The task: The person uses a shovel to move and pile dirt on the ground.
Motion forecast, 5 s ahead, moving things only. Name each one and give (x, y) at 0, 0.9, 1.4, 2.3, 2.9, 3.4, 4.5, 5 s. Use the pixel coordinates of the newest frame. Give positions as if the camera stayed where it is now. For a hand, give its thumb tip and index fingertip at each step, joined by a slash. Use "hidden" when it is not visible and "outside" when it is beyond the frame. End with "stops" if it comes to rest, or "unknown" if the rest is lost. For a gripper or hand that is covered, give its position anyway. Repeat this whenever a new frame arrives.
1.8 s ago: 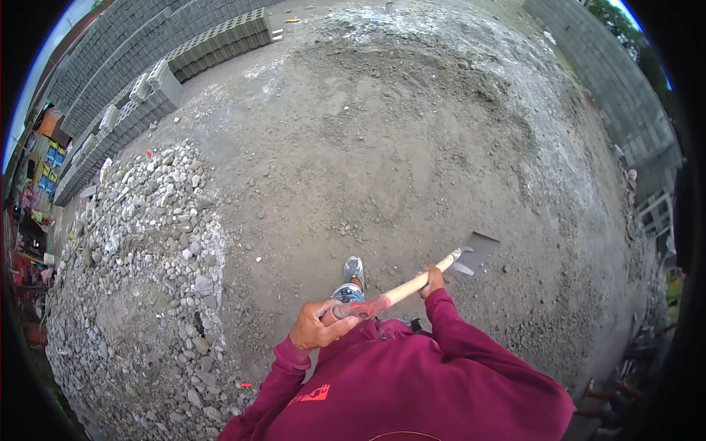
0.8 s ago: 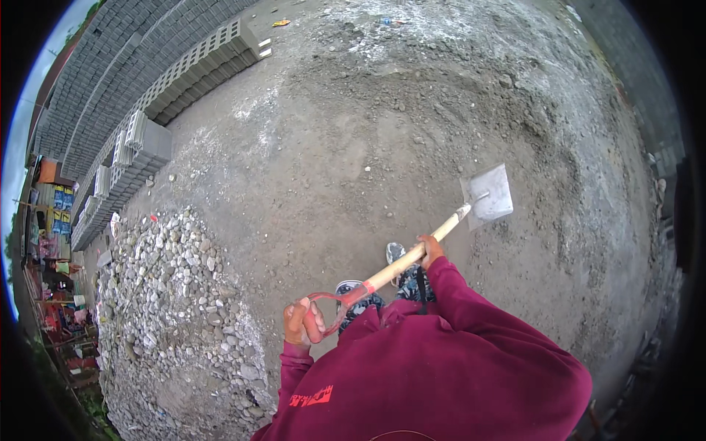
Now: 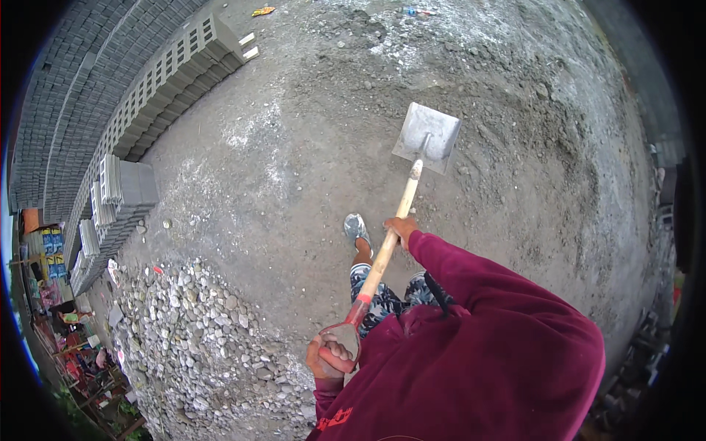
shovel with wooden shaft and red handle: (400, 217) (335, 47) (334, 71) (338, 61) (347, 50) (354, 97) (312, 210) (498, 292)
left hand: (312, 338)/(332, 338) (254, 48)/(263, 46) (266, 94)/(273, 91) (288, 86)/(297, 86) (322, 63)/(331, 66) (309, 146)/(332, 148) (254, 245)/(269, 258) (400, 248)/(394, 267)
right hand: (385, 221)/(390, 224) (323, 72)/(326, 75) (328, 99)/(331, 104) (332, 88)/(333, 91) (343, 66)/(346, 69) (353, 91)/(357, 97) (319, 184)/(318, 190) (512, 286)/(506, 286)

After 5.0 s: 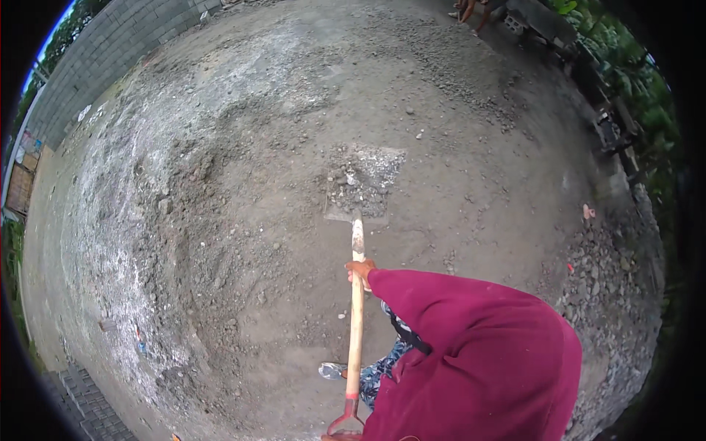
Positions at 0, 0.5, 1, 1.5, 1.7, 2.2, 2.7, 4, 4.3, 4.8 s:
shovel with wooden shaft and red handle: (357, 291) (474, 151) (344, 295) (314, 329) (326, 342) (312, 312) (324, 297) (347, 173) (349, 199) (324, 257)
left hand: (324, 425)/(342, 423) (456, 172)/(461, 189) (316, 378)/(330, 371) (357, 415)/(357, 409) (344, 402)/(347, 399) (325, 327)/(309, 335) (366, 302)/(335, 299) (416, 142)/(392, 167) (420, 138)/(400, 164) (371, 253)/(358, 266)
right hand: (350, 266)/(353, 268) (457, 144)/(458, 146) (341, 300)/(345, 300) (317, 327)/(323, 322) (323, 331)/(328, 327) (378, 240)/(381, 238) (473, 292)/(474, 292) (409, 191)/(411, 197) (384, 181)/(389, 191) (317, 240)/(320, 252)

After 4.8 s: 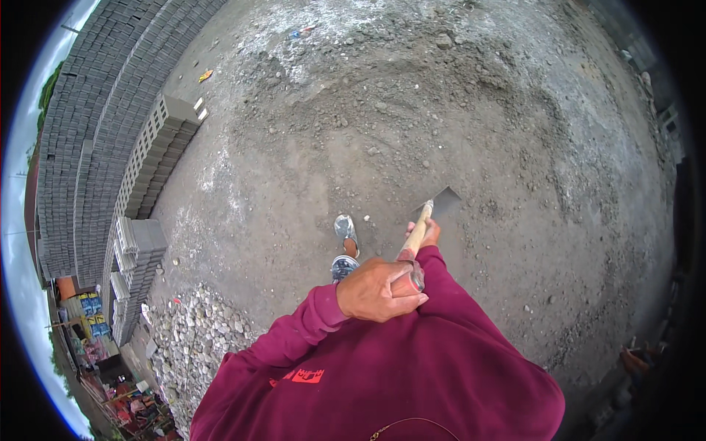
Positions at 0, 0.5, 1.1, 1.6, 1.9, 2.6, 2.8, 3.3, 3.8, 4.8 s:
shovel with wooden shaft and red handle: (417, 234) (322, 167) (303, 76) (329, 67) (322, 78) (341, 116) (338, 96) (322, 54) (336, 67) (342, 90)
left hand: (418, 301)/(408, 288) (227, 228)/(233, 236) (241, 88)/(243, 92) (294, 69)/(295, 77) (267, 85)/(267, 92) (283, 149)/(295, 155) (279, 120)/(292, 126) (276, 45)/(286, 43) (297, 75)/(305, 73) (302, 112)/(310, 107)
right hand: (432, 216)/(421, 217) (331, 168)/(335, 174) (307, 91)/(312, 93) (343, 82)/(340, 85) (319, 93)/(320, 96) (332, 126)/(331, 130) (333, 109)/(331, 112) (330, 64)/(334, 66) (343, 83)/(343, 86) (341, 107)/(342, 110)

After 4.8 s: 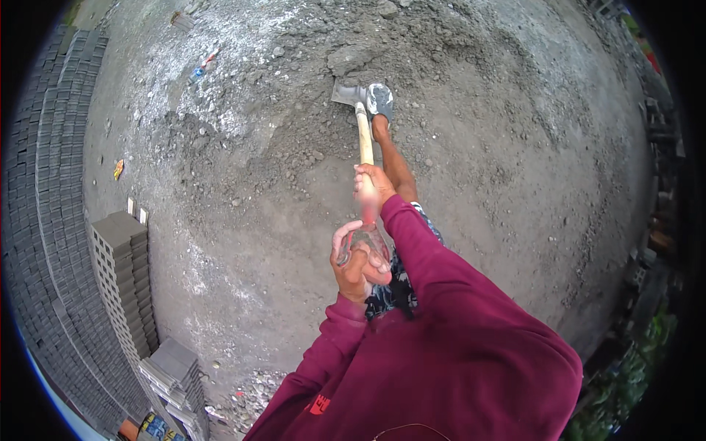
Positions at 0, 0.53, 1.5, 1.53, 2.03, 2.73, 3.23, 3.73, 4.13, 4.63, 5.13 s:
shovel with wooden shaft and red handle: (366, 158) (339, 172) (368, 164) (373, 165) (388, 271) (630, 275) (537, 257) (456, 177) (456, 80) (439, 39) (462, 55)
left hand: (362, 250)/(356, 224) (290, 273)/(304, 274) (320, 309)/(338, 309) (322, 315)/(340, 316) (324, 416)/(322, 417) (640, 291)/(632, 294) (554, 327)/(540, 310) (452, 301)/(455, 282) (490, 109)/(476, 99) (468, 41)/(447, 36) (492, 85)/(480, 72)
right hand: (356, 169)/(357, 171) (325, 190)/(330, 195) (362, 149)/(366, 151) (363, 154)/(366, 155) (374, 259)/(374, 260) (621, 262)/(617, 262) (507, 236)/(502, 237) (425, 172)/(426, 177) (424, 95)/(424, 99) (417, 56)/(417, 60) (430, 75)/(429, 79)

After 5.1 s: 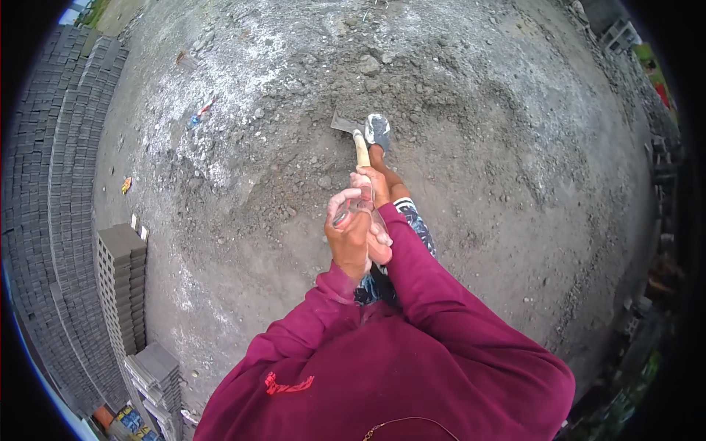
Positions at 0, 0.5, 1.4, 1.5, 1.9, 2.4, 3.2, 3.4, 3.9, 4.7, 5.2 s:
shovel with wooden shaft and red handle: (363, 162) (380, 156) (357, 194) (360, 201) (380, 258) (407, 350) (538, 356) (477, 370) (387, 374) (346, 316) (338, 259)
left hand: (355, 217)/(349, 202) (407, 200)/(394, 183) (329, 309)/(344, 308) (333, 318)/(350, 316) (333, 384)/(351, 381) outside (535, 378)/(531, 377) (449, 416)/(448, 415) outside/(390, 437) (335, 360)/(340, 349) (315, 340)/(326, 337)
right hand: (345, 175)/(346, 178) (373, 159)/(371, 163) (347, 181)/(350, 184) (351, 187)/(353, 190) (373, 241)/(375, 243) (400, 330)/(399, 328) (534, 334)/(532, 333) (468, 346)/(467, 345) (384, 372)/(389, 358) (345, 321)/(347, 321) (329, 282)/(335, 282)

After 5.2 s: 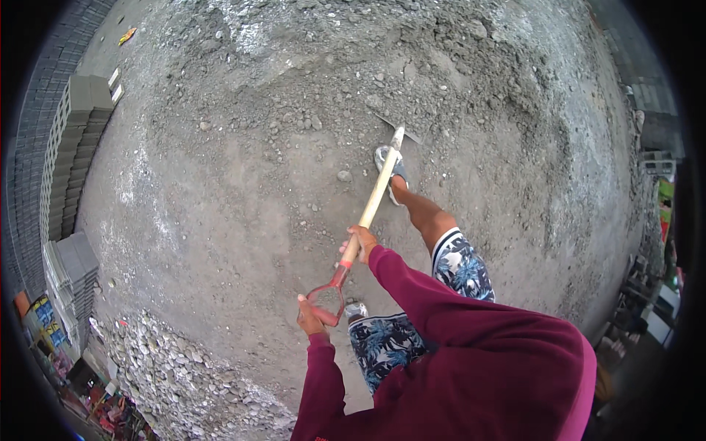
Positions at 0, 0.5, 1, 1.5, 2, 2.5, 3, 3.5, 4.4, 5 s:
shovel with wooden shaft and red handle: (373, 203) (383, 201) (383, 304) (440, 373) (540, 422) (478, 382) (389, 312) (443, 242) (396, 158) (439, 171)
left hand: (295, 300)/(309, 301) (294, 326)/(313, 329) (283, 422)/(294, 415) outside (545, 439)/(537, 438) outside/(446, 437) (343, 418)/(356, 406) (395, 334)/(407, 325) (288, 236)/(304, 245) (311, 300)/(330, 305)
right hand: (345, 228)/(348, 231) (380, 177)/(383, 179) (385, 275)/(386, 274) (450, 353)/(446, 351) (540, 401)/(537, 400) (456, 357)/(452, 357) (373, 310)/(382, 305) (421, 258)/(411, 264) (389, 147)/(388, 157) (434, 149)/(434, 153)

